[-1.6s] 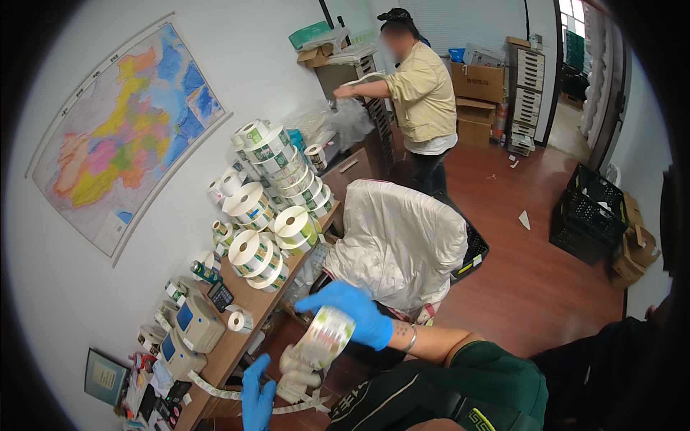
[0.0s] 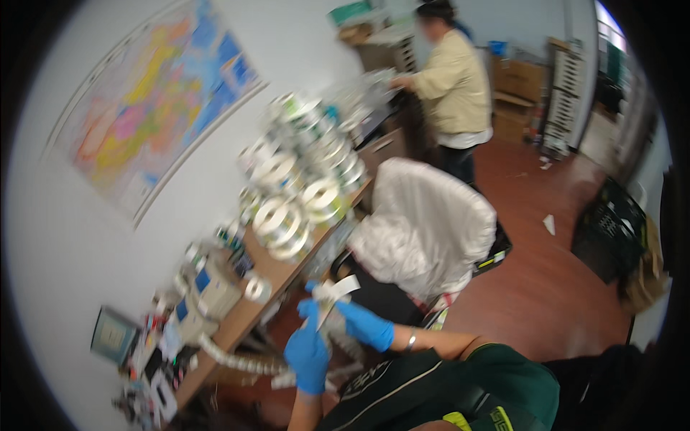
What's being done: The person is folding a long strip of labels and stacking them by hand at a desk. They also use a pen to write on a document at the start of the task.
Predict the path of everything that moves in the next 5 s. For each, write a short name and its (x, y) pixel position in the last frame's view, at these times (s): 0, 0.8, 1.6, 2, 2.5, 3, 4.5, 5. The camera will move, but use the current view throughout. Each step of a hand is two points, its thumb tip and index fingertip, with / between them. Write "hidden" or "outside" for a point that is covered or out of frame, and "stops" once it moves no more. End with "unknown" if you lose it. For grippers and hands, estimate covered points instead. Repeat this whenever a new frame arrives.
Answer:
long folded label strip: (334, 296) (347, 314) (344, 323) (335, 332) (296, 323) (354, 305) (326, 327) (351, 302)
left hand: (323, 330)/(316, 309) (335, 324)/(339, 302) (337, 330)/(335, 321) (323, 333)/(320, 314) (215, 366)/(202, 355) (320, 333)/(311, 306) (297, 339)/(307, 325) (340, 339)/(340, 331)
right hand: (336, 303)/(318, 290) (336, 329)/(321, 318) (337, 324)/(325, 333) (335, 346)/(327, 347) (354, 281)/(347, 282) (344, 308)/(321, 293) (356, 340)/(343, 310) (336, 322)/(335, 286)

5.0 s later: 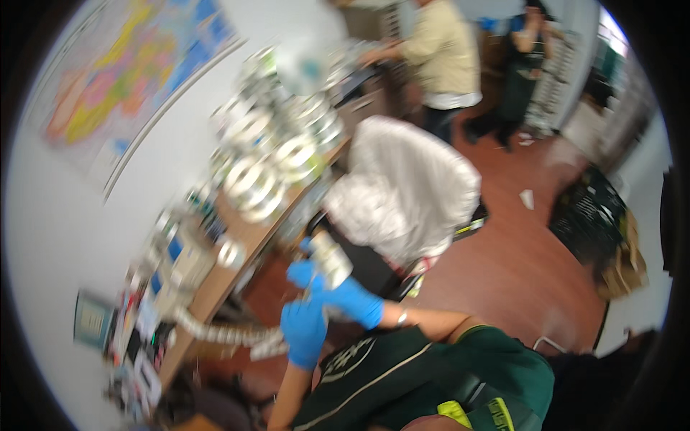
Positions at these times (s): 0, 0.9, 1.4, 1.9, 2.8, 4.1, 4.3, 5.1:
long folded label strip: (329, 264) (281, 268) (244, 289) (354, 324) (318, 281) (294, 314) (302, 310) (334, 322)
left hand: (319, 305)/(318, 297) (288, 288)/(286, 268) (180, 270)/(164, 265) (347, 321)/(341, 315) (307, 295)/(309, 287) (231, 341)/(231, 326) (264, 343)/(265, 329) (329, 308)/(333, 297)
right hand: (315, 286)/(310, 247) (318, 324)/(302, 317) (336, 331)/(335, 335) (352, 333)/(350, 336) (314, 296)/(291, 265) (336, 268)/(322, 262) (348, 250)/(339, 242) (331, 301)/(325, 295)

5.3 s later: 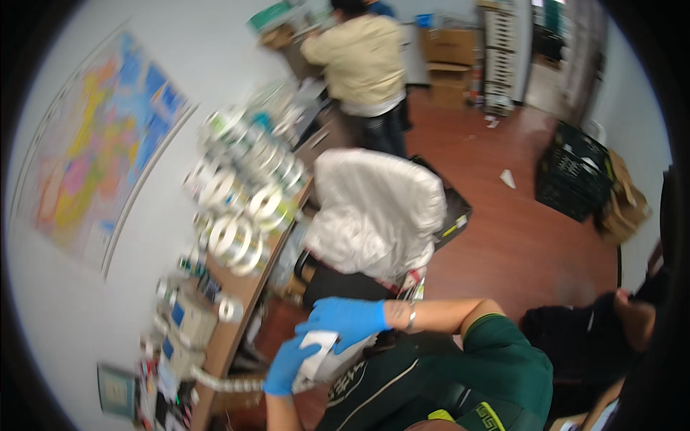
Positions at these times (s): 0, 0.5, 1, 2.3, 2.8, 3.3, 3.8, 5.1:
long folded label strip: (321, 350) (294, 333) (303, 319) (307, 313) (201, 343) (225, 352) (343, 351) (290, 326)
left hand: (317, 347)/(319, 339) (283, 347)/(279, 325) (307, 337)/(294, 324) (310, 333)/(312, 324) (213, 352)/(218, 339) (180, 351)/(155, 352) (322, 358)/(317, 351) (294, 333)/(281, 322)
right hand: (332, 346)/(305, 330) (312, 332)/(307, 322) (290, 345)/(276, 309) (296, 309)/(277, 308) (306, 350)/(298, 350) (330, 363)/(332, 370) (325, 363)/(330, 369) (285, 335)/(274, 325)

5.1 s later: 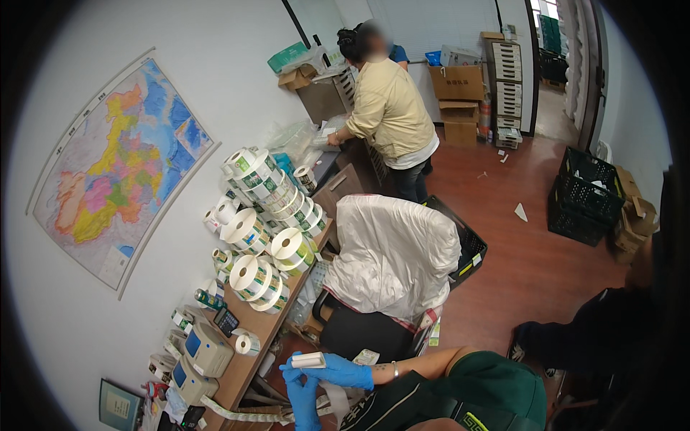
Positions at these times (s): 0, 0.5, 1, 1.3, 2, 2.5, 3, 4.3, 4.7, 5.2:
long folded label strip: (309, 363) (313, 356) (299, 361) (268, 371) (308, 379) (273, 417) (295, 404) (219, 395) (286, 396) (343, 361)
left hand: (312, 370)/(300, 359) (322, 380)/(320, 370) (313, 378)/(308, 365) (286, 385)/(279, 371) (225, 390)/(224, 383) (205, 402)/(198, 393) (194, 396)/(183, 384) (202, 386)/(219, 394) (233, 388)/(239, 387) (328, 365)/(327, 348)
right hand: (305, 371)/(293, 362) (307, 361)/(290, 357) (307, 381)/(290, 356) (321, 399)/(314, 396) (328, 326)/(315, 318) (356, 402)/(349, 402) (340, 365)/(344, 364) (325, 416)/(312, 417) (337, 344)/(326, 340) (343, 357)/(326, 353)

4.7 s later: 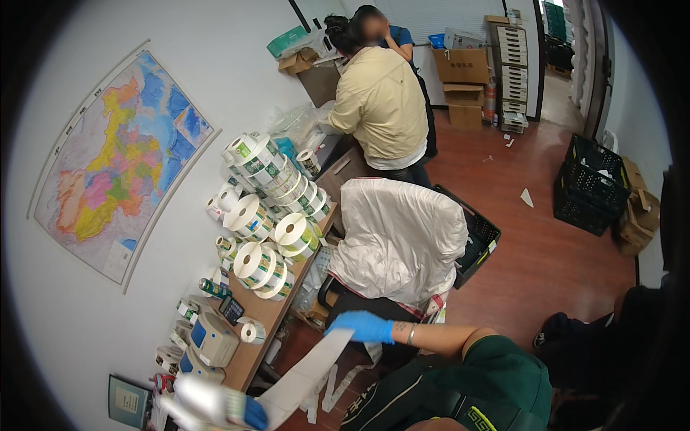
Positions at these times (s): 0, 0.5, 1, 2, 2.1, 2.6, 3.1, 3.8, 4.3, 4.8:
long folded label strip: (291, 388) (348, 351) (346, 395) (306, 369) (309, 386) (289, 400) outside outside outside (270, 424)
left hand: (237, 383)/(243, 381) (333, 356)/(331, 338) (339, 391)/(343, 381) (330, 400)/(316, 389) (327, 409)/(312, 398) (299, 427)/(295, 411) outside outside outside outside/(281, 426)
right hand: (341, 334)/(330, 329) (348, 347)/(330, 343) (363, 383)/(318, 374) (295, 384)/(284, 380) (295, 384)/(287, 389) outside/(317, 426) outside outside (292, 429)/(297, 430) outside/(258, 419)

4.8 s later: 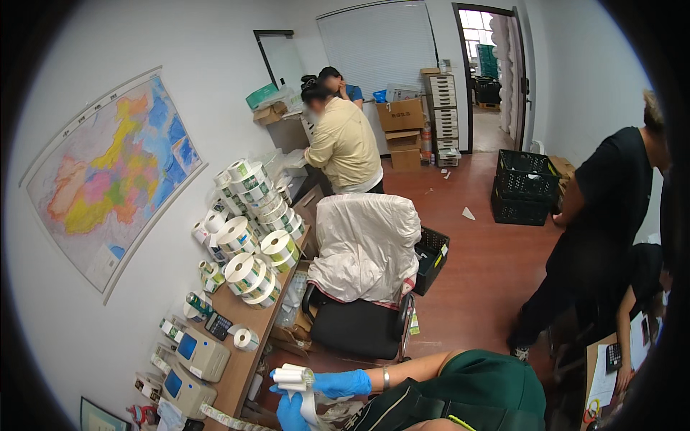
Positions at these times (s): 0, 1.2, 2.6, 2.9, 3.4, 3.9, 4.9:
long folded label strip: (295, 383) (334, 364) (300, 377) (325, 358) (267, 343) (226, 348) (337, 420)
left hand: (313, 400)/(305, 390) (347, 381)/(341, 373) (302, 405)/(306, 395) (325, 389)/(335, 382) (271, 366)/(282, 353) (228, 382)/(231, 362) (329, 414)/(336, 401)
right hand: (307, 382)/(281, 380) (325, 379)/(318, 381) (291, 386)/(285, 391) (308, 357)/(298, 351) (313, 410)/(302, 401) (333, 386)/(323, 379) (333, 430)/outside

